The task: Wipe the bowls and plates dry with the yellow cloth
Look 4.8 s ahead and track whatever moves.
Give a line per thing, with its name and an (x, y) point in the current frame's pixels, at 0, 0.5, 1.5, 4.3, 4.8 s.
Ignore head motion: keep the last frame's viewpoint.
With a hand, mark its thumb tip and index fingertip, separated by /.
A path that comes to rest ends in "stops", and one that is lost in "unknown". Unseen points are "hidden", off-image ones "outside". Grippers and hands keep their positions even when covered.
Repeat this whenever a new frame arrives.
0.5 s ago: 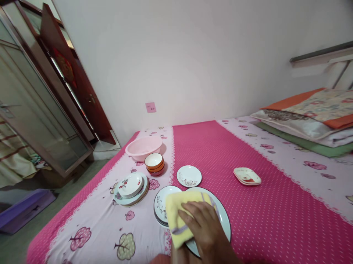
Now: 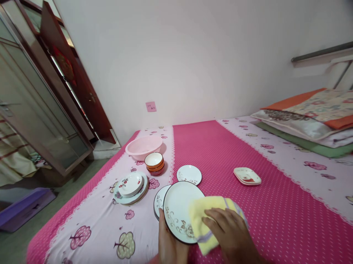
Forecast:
yellow cloth with purple stripes: (214, 220) (184, 219) (199, 236) (219, 216) (210, 207)
white floral plate with dark rim: (184, 211) (207, 220) (185, 217) (196, 218) (201, 225)
left hand: (165, 208)/(181, 199) (165, 209)/(185, 208) (169, 206)/(181, 200) (185, 221)/(192, 204) unknown
right hand: (215, 225)/(202, 221) (192, 227)/(179, 216) (204, 245)/(189, 233) (224, 233)/(214, 210) unknown

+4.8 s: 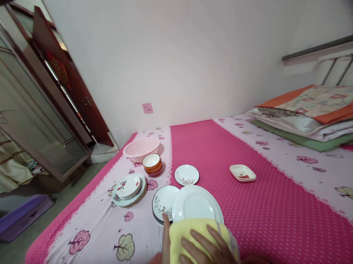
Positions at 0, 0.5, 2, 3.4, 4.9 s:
yellow cloth with purple stripes: (205, 205) (196, 197) (201, 195) (195, 202) (199, 198)
white floral plate with dark rim: (197, 223) (201, 229) stops

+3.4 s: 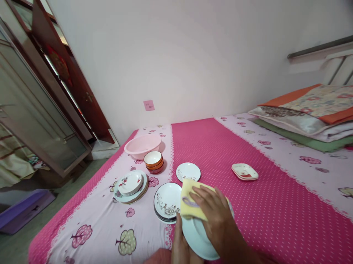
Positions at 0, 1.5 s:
left hand: (196, 232)/(214, 215) (180, 212)/(200, 202)
right hand: (201, 208)/(190, 194) (211, 202)/(197, 188)

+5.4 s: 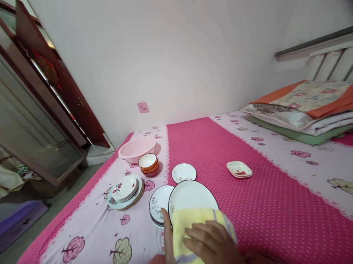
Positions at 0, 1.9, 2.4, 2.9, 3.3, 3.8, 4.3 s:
yellow cloth with purple stripes: (199, 232) (212, 208) (202, 205) (191, 202) (209, 206) (200, 243) (198, 198)
white floral plate with dark rim: (193, 208) (187, 216) (190, 214) (195, 229) (189, 219) stops
left hand: (186, 218)/(201, 222) (164, 212)/(181, 202) (171, 211)/(184, 205) (176, 212)/(189, 205) (167, 213)/(183, 203) unknown
right hand: (195, 247)/(186, 240) (208, 217)/(196, 207) unknown

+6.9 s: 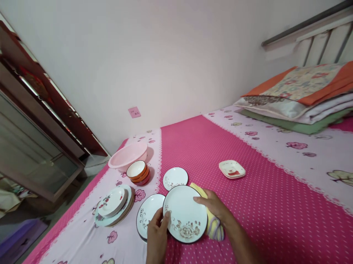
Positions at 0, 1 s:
yellow cloth with purple stripes: (211, 216) (201, 209)
white floral plate with dark rim: (185, 213) (172, 177)
left hand: (171, 210)/(170, 207) (162, 173)/(161, 173)
right hand: (193, 196)/(190, 192) (194, 189)/(194, 191)

